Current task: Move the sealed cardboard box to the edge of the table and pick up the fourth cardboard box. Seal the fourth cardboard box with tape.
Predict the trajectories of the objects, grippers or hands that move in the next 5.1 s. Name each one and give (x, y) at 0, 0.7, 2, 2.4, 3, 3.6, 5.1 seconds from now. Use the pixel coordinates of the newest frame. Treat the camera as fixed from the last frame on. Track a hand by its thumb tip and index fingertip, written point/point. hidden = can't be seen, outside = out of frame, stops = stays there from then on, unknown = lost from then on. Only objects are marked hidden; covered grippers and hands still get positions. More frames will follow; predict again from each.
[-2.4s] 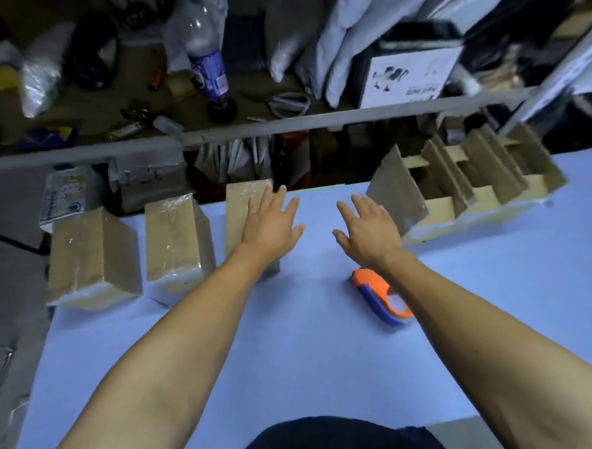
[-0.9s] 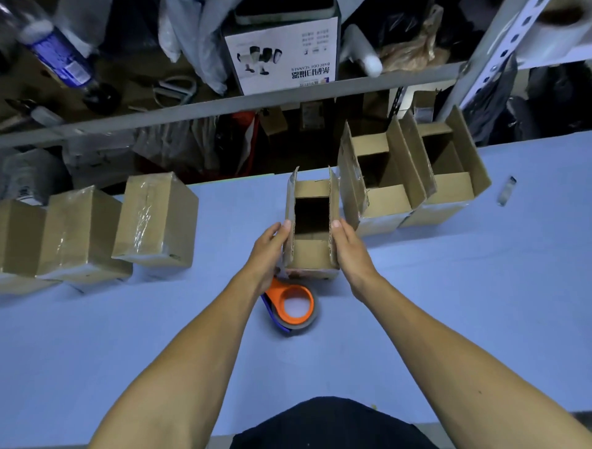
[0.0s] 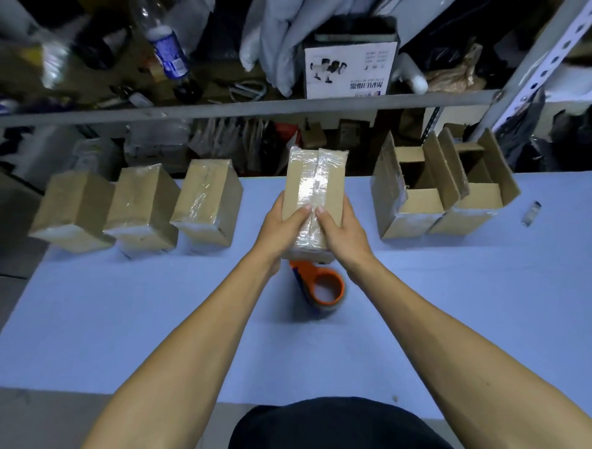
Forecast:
small brown cardboard box: (314, 202) (215, 314) (233, 309) (253, 291) (229, 295) stops
orange and blue tape dispenser: (319, 284) (319, 284) (317, 270) (281, 237) (240, 250) (230, 250) (259, 270)
left hand: (309, 205)/(306, 192) (222, 320)/(223, 298) (239, 337)/(239, 291) (256, 317)/(260, 278) (202, 261)/(210, 253) (204, 229)/(214, 236) (202, 269)/(204, 279)
right hand: (318, 207)/(326, 196) (225, 322)/(244, 304) (308, 290)/(306, 259) (269, 269)/(283, 226) (218, 274)/(234, 243) (205, 271)/(224, 238) (249, 289)/(249, 260)

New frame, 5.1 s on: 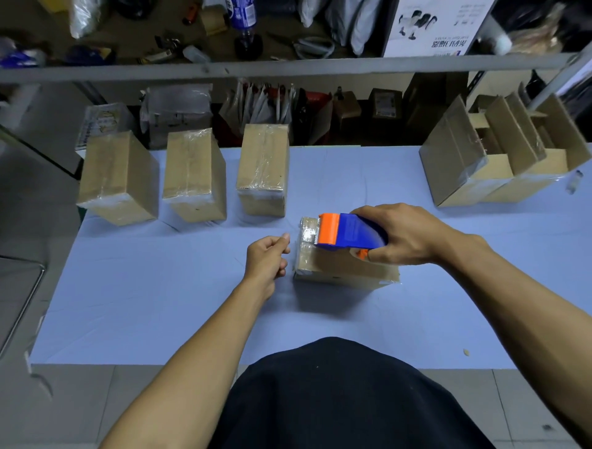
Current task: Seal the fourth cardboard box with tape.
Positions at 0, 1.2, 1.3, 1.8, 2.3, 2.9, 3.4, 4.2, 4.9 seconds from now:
small brown cardboard box: (344, 256) (351, 253) (352, 254) (363, 259) (382, 271) (384, 263) (399, 267) (403, 263) (404, 261)
orange and blue tape dispenser: (352, 233) (354, 231) (355, 229) (360, 232) (391, 250) (445, 271) (459, 280) (467, 284) (459, 280)
left hand: (286, 235)/(288, 245) (315, 211)/(331, 229) (316, 213)/(330, 230) (317, 216)/(323, 230) (327, 225)/(332, 239) (329, 222)/(317, 220) (368, 241)/(347, 212) (418, 292)/(421, 239) (428, 292)/(423, 240)
right hand: (359, 250)/(352, 222) (359, 246)/(362, 221) (359, 244)/(363, 221) (367, 243)/(352, 207) (400, 261)/(381, 223) (449, 288)/(436, 247) (463, 294)/(453, 257) (468, 301)/(460, 263) (446, 273)/(440, 263)

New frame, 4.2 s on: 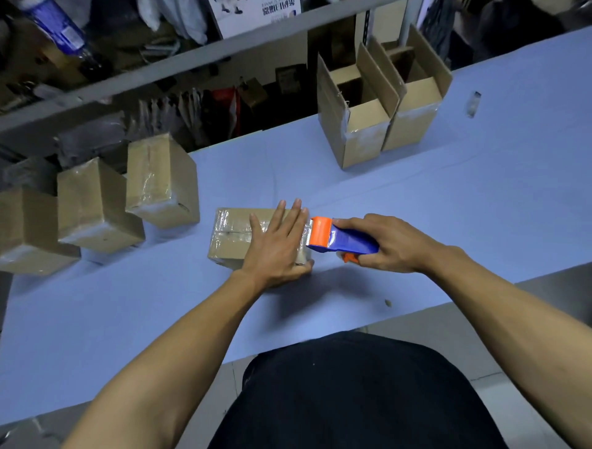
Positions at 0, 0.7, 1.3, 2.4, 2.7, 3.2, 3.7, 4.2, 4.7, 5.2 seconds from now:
small brown cardboard box: (260, 238) (259, 236) (258, 246) (254, 249) (254, 250) (277, 279) (287, 276) stops
orange and blue tape dispenser: (343, 239) (339, 237) (338, 244) (341, 241) (334, 245) (307, 208) (291, 201) (278, 195) (286, 206) (312, 205)
left hand: (311, 259)/(303, 207) (317, 256)/(305, 208) (312, 262)/(304, 211) (318, 258)/(302, 211) (308, 269)/(304, 216) (288, 227)/(275, 231) (243, 195)/(252, 204) (250, 198)/(255, 201) (259, 215)/(264, 216) (228, 233)/(238, 230)
right hand: (347, 255)/(334, 220) (322, 234)/(320, 225) (319, 230)/(314, 219) (322, 235)/(314, 230) (326, 254)/(323, 235) (305, 223)/(307, 187) (295, 221)/(292, 167) (289, 214)/(302, 185) (299, 221)/(280, 175) (321, 216)/(314, 188)

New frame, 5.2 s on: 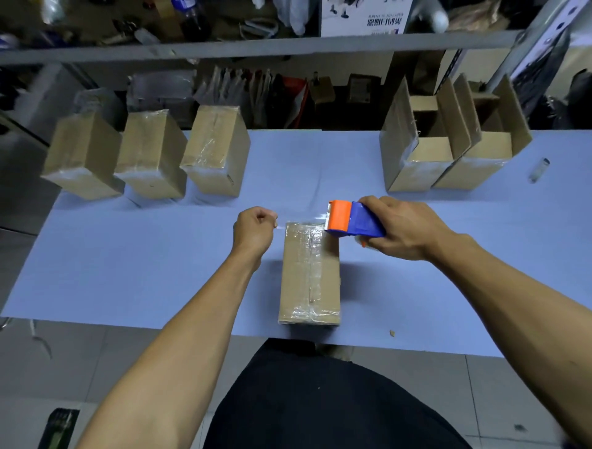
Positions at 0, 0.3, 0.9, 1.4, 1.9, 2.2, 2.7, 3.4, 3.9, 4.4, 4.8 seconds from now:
small brown cardboard box: (311, 275) (311, 275) (309, 273) (319, 267) (331, 270) (329, 268) (322, 267) (319, 267) (318, 267) (294, 187) (286, 190)
orange and blue tape dispenser: (357, 220) (353, 214) (356, 220) (368, 222) (404, 227) (380, 220) (377, 226) (356, 224) stops
left hand: (268, 219)/(279, 219) (272, 215)/(276, 220) (291, 225)/(278, 228) (351, 263)/(323, 216) (345, 262)/(328, 214) (349, 256)/(324, 213) (304, 228)/(288, 207) (296, 221)/(294, 216) (296, 212)/(298, 221) (280, 182)/(274, 176) (292, 186)/(277, 174)
right hand: (361, 233)/(362, 204) (359, 230)/(361, 203) (366, 239)/(367, 214) (369, 240)/(372, 216) (382, 242)/(375, 201) (362, 234)/(359, 198) (361, 242)/(370, 218) (354, 223)/(347, 224) (335, 209)/(337, 220) (326, 175)/(329, 184) (304, 184)/(307, 173)

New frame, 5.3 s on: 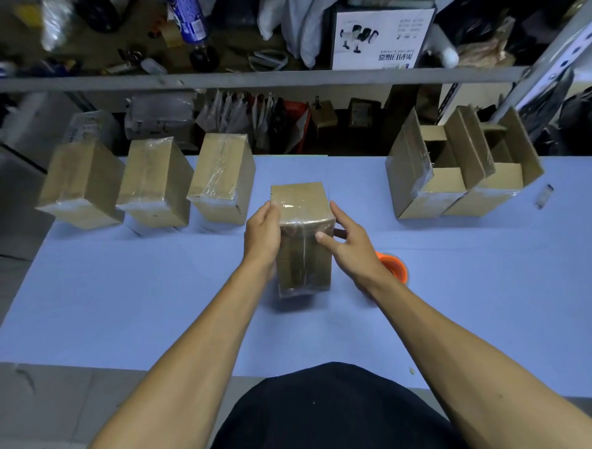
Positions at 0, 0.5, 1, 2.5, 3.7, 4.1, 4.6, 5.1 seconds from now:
small brown cardboard box: (302, 238) (303, 280) (308, 259) (312, 279) stops
orange and blue tape dispenser: (382, 268) (382, 268) (382, 268) (358, 197) (329, 195) (337, 200) (358, 218) (360, 222)
left hand: (278, 205)/(290, 207) (288, 250)/(274, 256) (284, 257)/(270, 227) (296, 200)/(300, 206) (293, 183)/(299, 191) (267, 194)/(270, 200) (269, 228)/(269, 231) (279, 228)/(264, 231)
right hand: (315, 234)/(321, 201) (311, 259)/(321, 250) (339, 255)/(341, 236) (358, 223)/(374, 192) (330, 213)/(343, 184) (342, 219)/(340, 184) (365, 232)/(361, 204) (364, 238)/(363, 206)

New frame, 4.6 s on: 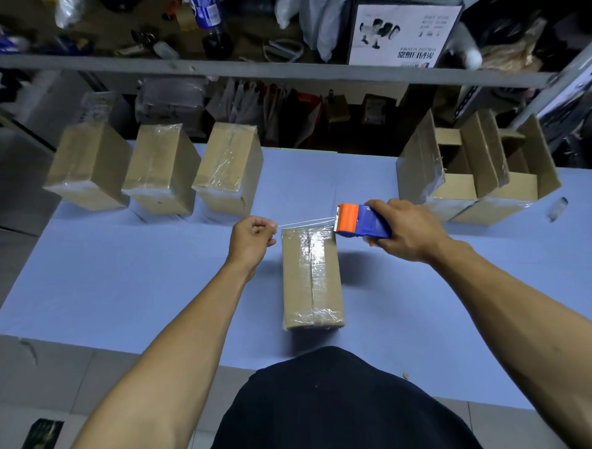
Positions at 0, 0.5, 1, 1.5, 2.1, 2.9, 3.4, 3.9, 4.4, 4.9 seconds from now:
small brown cardboard box: (313, 279) (313, 274) (308, 275) (303, 276) (303, 277) (303, 279) (305, 280) (306, 280) (300, 280) (300, 283)
orange and blue tape dispenser: (364, 221) (366, 224) (364, 232) (372, 244) (368, 242) (387, 256) (367, 244) (371, 254) (372, 261) (372, 261)
left hand: (273, 224)/(273, 227) (283, 224)/(268, 226) (347, 256)/(336, 229) (328, 271)/(330, 225) (328, 271)/(329, 226) (328, 275)/(333, 230) (331, 275)/(334, 231) (293, 237)/(293, 223) (285, 225)/(285, 225) (288, 225)/(290, 233)
right hand: (370, 235)/(367, 206) (368, 241)/(369, 208) (366, 248)/(369, 216) (370, 255)/(371, 215) (362, 249)/(358, 213) (384, 268)/(384, 229) (356, 250)/(353, 220) (362, 277)/(357, 239) (339, 248)/(332, 251) (332, 235)/(329, 239)

